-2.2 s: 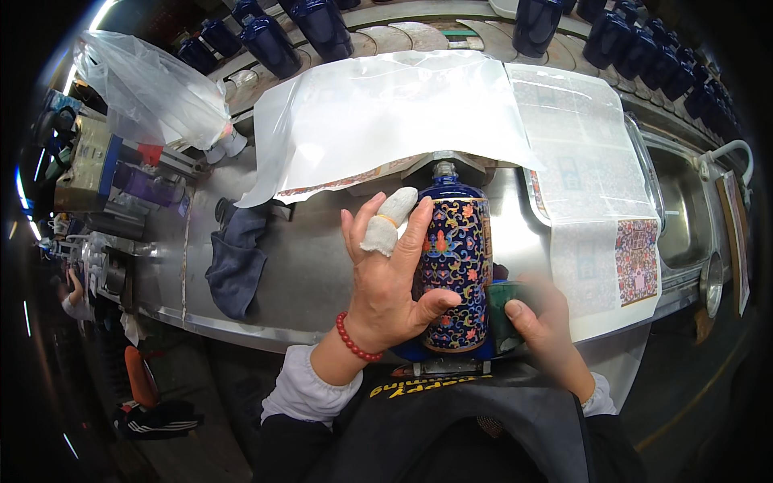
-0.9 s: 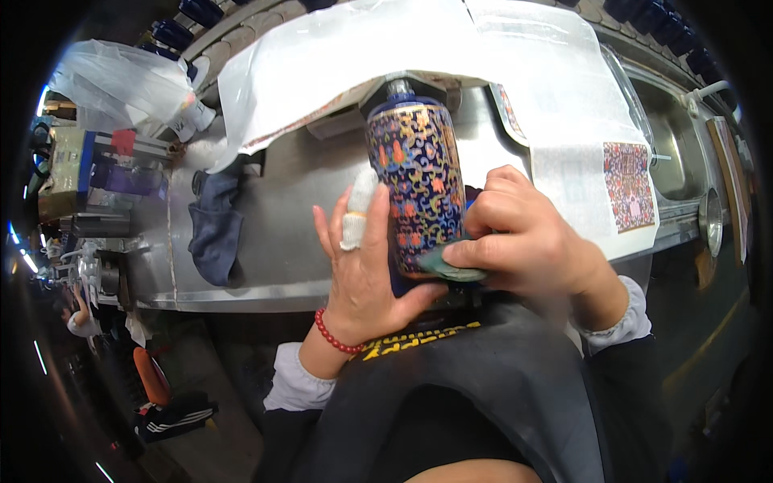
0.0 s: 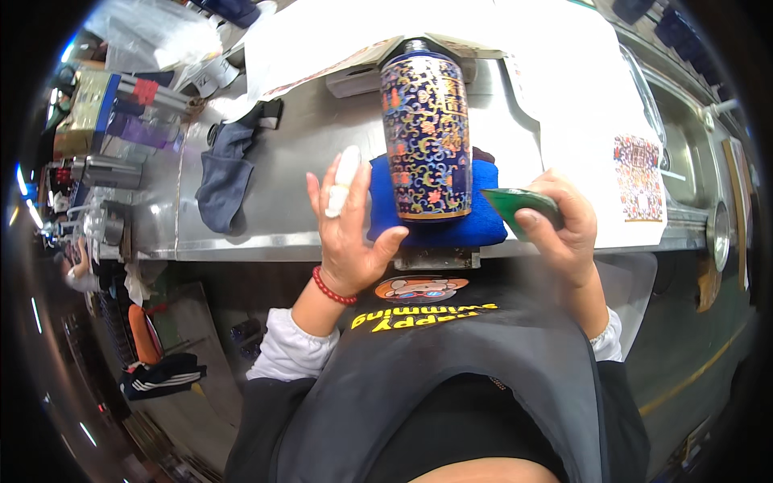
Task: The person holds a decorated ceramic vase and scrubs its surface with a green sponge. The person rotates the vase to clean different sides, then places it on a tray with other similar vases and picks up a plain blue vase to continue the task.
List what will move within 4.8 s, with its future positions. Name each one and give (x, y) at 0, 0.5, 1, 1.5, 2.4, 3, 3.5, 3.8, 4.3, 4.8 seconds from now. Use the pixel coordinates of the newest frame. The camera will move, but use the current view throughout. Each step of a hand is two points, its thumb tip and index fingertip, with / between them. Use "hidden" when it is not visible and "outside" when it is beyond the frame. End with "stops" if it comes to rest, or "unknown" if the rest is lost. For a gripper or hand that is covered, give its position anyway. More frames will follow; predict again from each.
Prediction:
green scraper pad: (522, 209) (504, 203) (499, 214) (497, 215) (482, 203) (489, 198) (498, 193) (494, 192) (500, 178) (493, 130)
left hand: (418, 236)/(363, 161) (425, 222)/(384, 152) (431, 215)/(387, 139) (430, 213)/(386, 138) (442, 216)/(385, 136) (450, 208)/(383, 129) (469, 248)/(481, 194) (480, 248)/(470, 175) (479, 231)/(455, 144) (392, 43)/(419, 63)
right hand: (511, 216)/(517, 199) (499, 221)/(469, 195) (487, 240)/(451, 218) (484, 237)/(451, 218) (482, 219)/(483, 193) (492, 187)/(495, 171) (498, 181)/(500, 167) (498, 180)/(499, 168) (498, 167)/(502, 152) (496, 129)/(497, 109)

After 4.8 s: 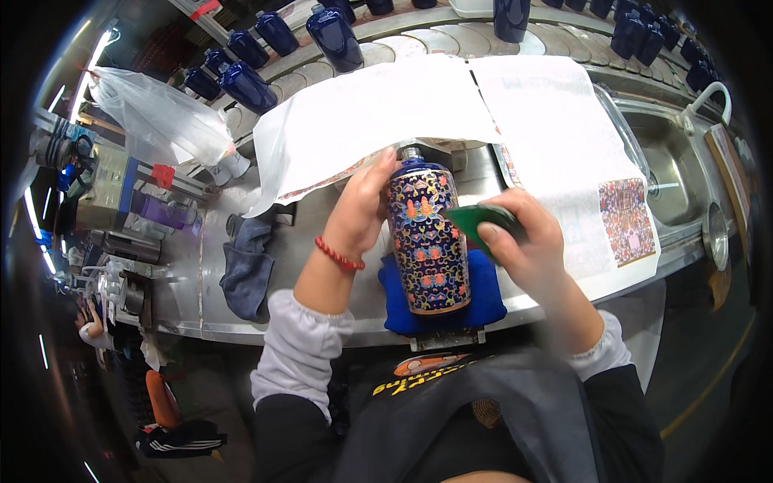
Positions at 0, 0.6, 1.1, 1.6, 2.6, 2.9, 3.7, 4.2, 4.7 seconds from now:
decorated blue ceramic vase: (428, 238) (420, 255) (384, 261) (326, 288) (282, 287) (273, 293) (271, 359) (292, 393) (367, 309)
green scraper pad: (483, 226) (488, 346) (480, 339) (440, 347) (407, 309) (404, 337) (384, 368) (401, 385) (450, 381)
left hand: (389, 149)/(415, 161) (391, 164)/(403, 167) (301, 229)/(314, 204) (230, 279)/(233, 254) (258, 292)/(245, 270) (252, 291)/(239, 275) (203, 374)/(203, 357) (229, 415)/(226, 396) (310, 243)/(316, 230)
right hand: (486, 224)/(485, 205) (491, 330)/(463, 315) (482, 321)/(462, 306) (438, 329)/(413, 319) (413, 301)/(402, 279) (399, 323)/(382, 303) (380, 371)/(335, 333) (393, 388)/(347, 360) (449, 376)/(410, 341)

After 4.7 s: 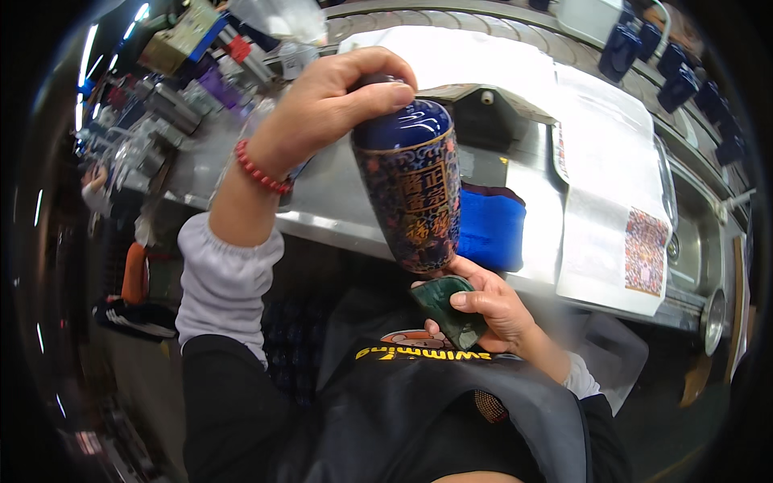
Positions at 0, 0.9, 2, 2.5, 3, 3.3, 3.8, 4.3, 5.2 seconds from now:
decorated blue ceramic vase: (411, 187) (430, 170) (415, 170) (321, 183) (265, 231) (249, 257) (239, 285) (245, 294) (252, 295)
green scraper pad: (449, 309) (495, 99) (477, 284) (419, 269) (364, 281) (339, 288) (304, 294) (304, 298) (313, 299)
left hand: (399, 93)/(403, 94) (433, 82)/(441, 92) (365, 98)/(369, 109) (249, 138)/(262, 132) (200, 210)/(211, 205) (193, 253)/(200, 240) (193, 283)/(202, 280) (205, 294)/(211, 295) (214, 293)/(220, 295)
right hand: (454, 299)/(424, 257) (489, 88)/(492, 77) (475, 272)/(455, 233) (414, 262)/(387, 223) (356, 273)/(330, 244) (328, 282)/(305, 263) (295, 294)/(279, 280) (297, 299)/(284, 290) (301, 294)/(293, 292)

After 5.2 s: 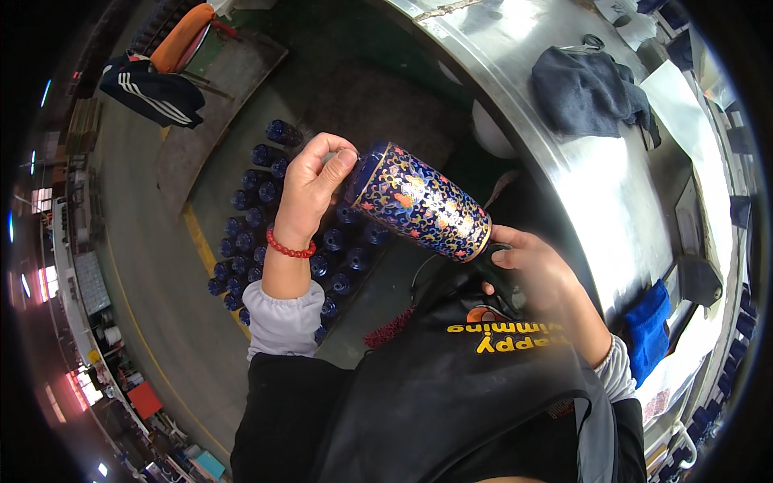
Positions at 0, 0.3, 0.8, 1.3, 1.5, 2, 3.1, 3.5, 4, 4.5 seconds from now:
decorated blue ceramic vase: (418, 202) (419, 196) (402, 163) (341, 117) (318, 120) (318, 156) hidden hidden hidden hidden
green scraper pad: (502, 277) (503, 267) (493, 242) hidden hidden hidden hidden hidden hidden (669, 346)
plain blue ceramic vase: hidden hidden hidden hidden hidden hidden hidden (740, 191) hidden (679, 319)
left hand: (351, 151)/(352, 157) (351, 153)/(353, 154) (329, 121)/(332, 116) (328, 102)/(317, 98) (308, 112)/(296, 111) (313, 150)/(302, 153) (557, 176)/(569, 150) (587, 161)/(593, 136) (730, 345)/(750, 280) (707, 311)/(696, 305)
right hand: (493, 259)/(469, 234) (493, 252)/(469, 227) (483, 221)/(462, 190) (555, 163)/(539, 123) (555, 170)/(544, 129) (560, 178)/(559, 138) unknown

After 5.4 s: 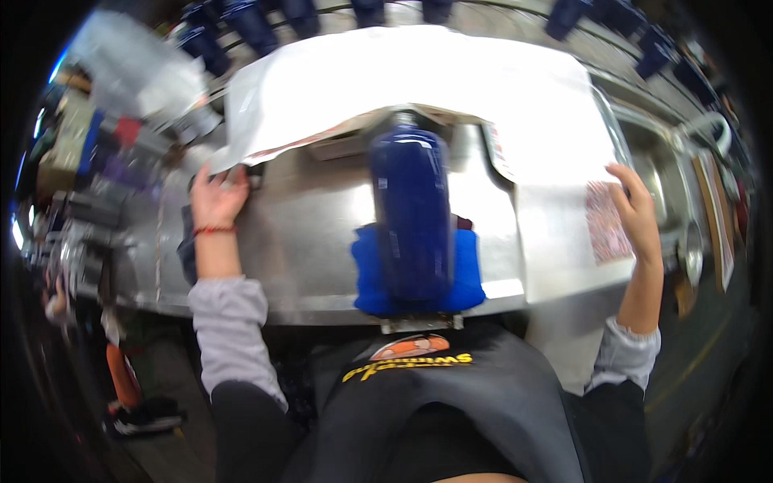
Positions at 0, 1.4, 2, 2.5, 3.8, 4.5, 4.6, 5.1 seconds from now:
green scraper pad: hidden hidden hidden hidden (545, 251) (510, 230) stops
glossy white cover sheet: (356, 78) (349, 41) (487, 50) (680, 304) hidden hidden hidden (586, 338)
left hand: (208, 162)/(226, 162) (283, 35)/(303, 35) (301, 52)/(315, 50) (529, 296)/(537, 277) (534, 333)/(537, 319) (229, 245)/(213, 224) (219, 250)/(204, 223) (306, 262)/(285, 217)
right hand: (615, 184)/(609, 168) (394, 71)/(382, 26) outside (679, 354)/(675, 333) (550, 234)/(550, 217) (509, 303)/(508, 288) (503, 301)/(502, 290) (499, 338)/(504, 331)

